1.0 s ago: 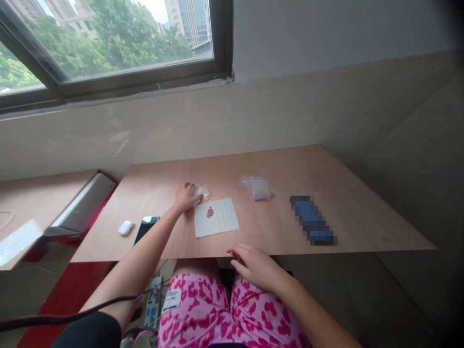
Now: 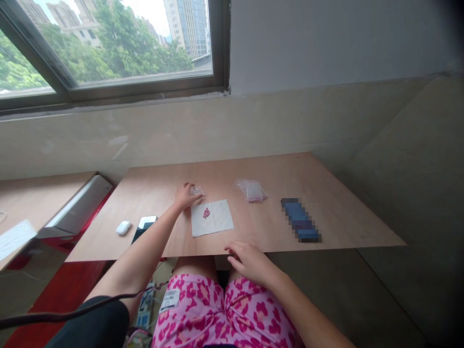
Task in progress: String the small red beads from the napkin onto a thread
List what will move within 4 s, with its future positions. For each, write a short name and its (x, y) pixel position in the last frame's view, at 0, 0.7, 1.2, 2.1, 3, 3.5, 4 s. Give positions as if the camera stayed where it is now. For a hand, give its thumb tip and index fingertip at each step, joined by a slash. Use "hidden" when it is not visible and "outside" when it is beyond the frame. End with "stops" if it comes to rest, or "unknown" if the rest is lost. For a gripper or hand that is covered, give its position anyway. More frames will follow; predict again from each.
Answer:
small clear zip bag: (196, 191) (201, 244) (205, 256) (189, 226) stops
left hand: (202, 195)/(196, 186) (209, 246)/(208, 236) (202, 256)/(209, 252) (190, 228)/(192, 226) (192, 224)/(193, 222) stops
right hand: (231, 258)/(224, 252) (211, 251)/(204, 246) (203, 271)/(200, 265) (213, 217)/(210, 217) (206, 214)/(207, 216) (205, 211)/(203, 213) (209, 214)/(207, 213)

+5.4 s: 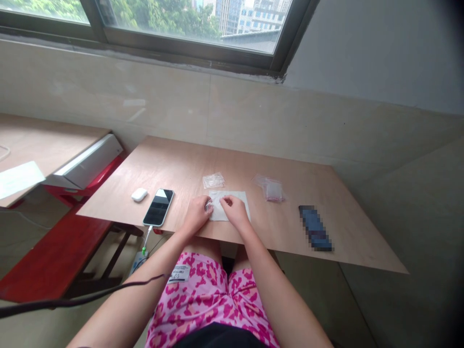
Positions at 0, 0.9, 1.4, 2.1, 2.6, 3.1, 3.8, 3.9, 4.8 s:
left hand: (210, 207)/(212, 204) (210, 208)/(212, 205) (205, 193)/(208, 191) (207, 205)/(210, 203) stops
right hand: (222, 200)/(220, 202) (225, 198)/(224, 201) (233, 201)/(230, 203) (230, 199)/(226, 196) (228, 198)/(224, 196) (227, 199)/(224, 199) (220, 203)/(217, 204) (226, 202)/(224, 202) (219, 205)/(221, 206)

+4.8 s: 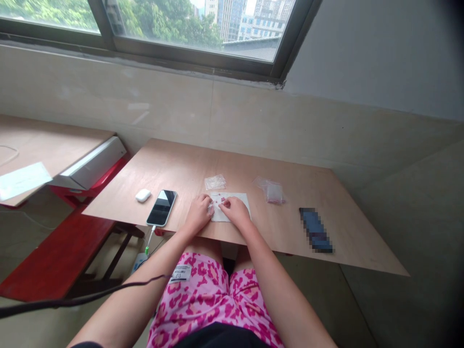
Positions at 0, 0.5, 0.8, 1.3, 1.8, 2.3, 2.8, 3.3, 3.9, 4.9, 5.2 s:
small clear zip bag: (211, 206) (210, 206) (210, 205) (209, 205) (210, 206) (219, 212) (244, 233) (243, 232) (239, 243) (249, 229) (241, 236)
left hand: (212, 207)/(214, 205) (211, 206)/(213, 204) (211, 206)/(212, 204) (211, 206)/(212, 204) (211, 191)/(216, 191) (219, 195)/(229, 197) (256, 238)/(249, 250) (252, 237)/(252, 230) (245, 240)/(242, 243) (226, 214)/(225, 214) (243, 233)/(243, 232)
right hand: (221, 206)/(223, 207) (214, 203)/(212, 203) (221, 201)/(218, 199) (220, 195)/(219, 198) (236, 201)/(235, 205) (253, 212)/(250, 215) (251, 234)/(248, 237) (258, 231)/(255, 236) (249, 243)/(248, 247) (267, 232)/(267, 238) (255, 238)/(255, 244)

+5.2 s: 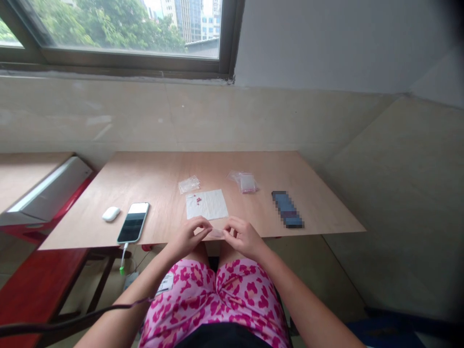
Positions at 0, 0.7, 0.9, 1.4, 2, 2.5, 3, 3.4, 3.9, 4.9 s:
small clear zip bag: (216, 233) (211, 238) (212, 236) (214, 222) (248, 184) stops
small clear zip bag: hidden hidden hidden hidden hidden (193, 181) (194, 182) (202, 222) (209, 237) (185, 209)
left hand: (212, 230)/(213, 229) (209, 231)/(204, 233) (209, 231)/(204, 234) (203, 220)/(201, 212) (196, 217)/(197, 218) (198, 185)/(192, 175) (201, 183)/(196, 176) (202, 214)/(210, 218) (210, 241)/(215, 229) (185, 211)/(188, 206)
right hand: (225, 232)/(225, 237) (216, 236)/(229, 243) (218, 236)/(234, 243) (223, 220)/(221, 220) (243, 206)/(241, 202) (232, 225)/(228, 225) (231, 225)/(227, 225) (224, 223)/(221, 223) (207, 255)/(200, 241) (209, 217)/(206, 217)

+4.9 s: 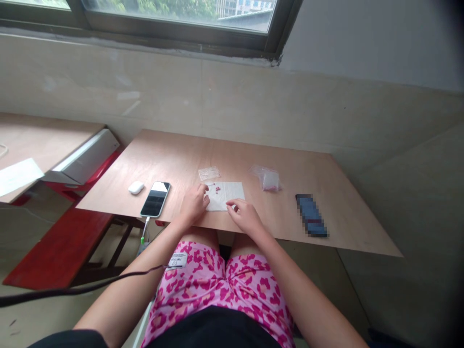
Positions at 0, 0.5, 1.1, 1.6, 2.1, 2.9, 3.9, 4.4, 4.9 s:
small clear zip bag: (206, 195) (206, 194) (203, 193) (202, 193) (192, 191) (204, 195) (216, 213) (239, 230) (237, 227)
left hand: (205, 197)/(209, 193) (204, 197)/(207, 192) (203, 195)/(204, 192) (203, 195)/(204, 191) (198, 184)/(199, 182) (205, 198)/(208, 192) (219, 195)/(231, 198) (242, 225)/(241, 232) (238, 223)/(240, 225)
right hand: (229, 207)/(226, 207) (218, 193)/(217, 193) (218, 183)/(216, 184) (214, 181)/(213, 183) (222, 185)/(220, 188) (221, 189)/(220, 189) (240, 204)/(239, 207) (241, 225)/(239, 228) (241, 223)/(239, 226)

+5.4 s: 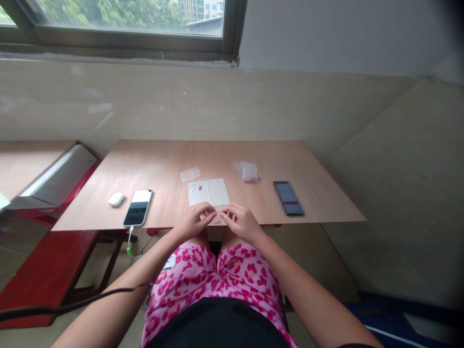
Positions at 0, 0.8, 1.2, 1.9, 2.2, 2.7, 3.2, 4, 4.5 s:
small clear zip bag: (218, 217) (218, 218) (218, 219) (218, 217) (218, 219) (217, 218) (217, 215) (217, 213) (250, 174)
left hand: (216, 214)/(215, 217) (216, 217)/(216, 220) (217, 217)/(217, 220) (216, 214)/(215, 217) (217, 217)/(216, 220) (215, 214)/(214, 216) (212, 210)/(212, 211) (209, 208)/(209, 209) (207, 206)/(206, 207)
right hand: (222, 215)/(220, 217) (221, 217)/(217, 220) (221, 217)/(219, 220) (224, 215)/(224, 219) (222, 218)/(221, 219) (222, 214)/(222, 218) (224, 212)/(223, 216) (228, 211)/(230, 216) (252, 169)/(251, 171)

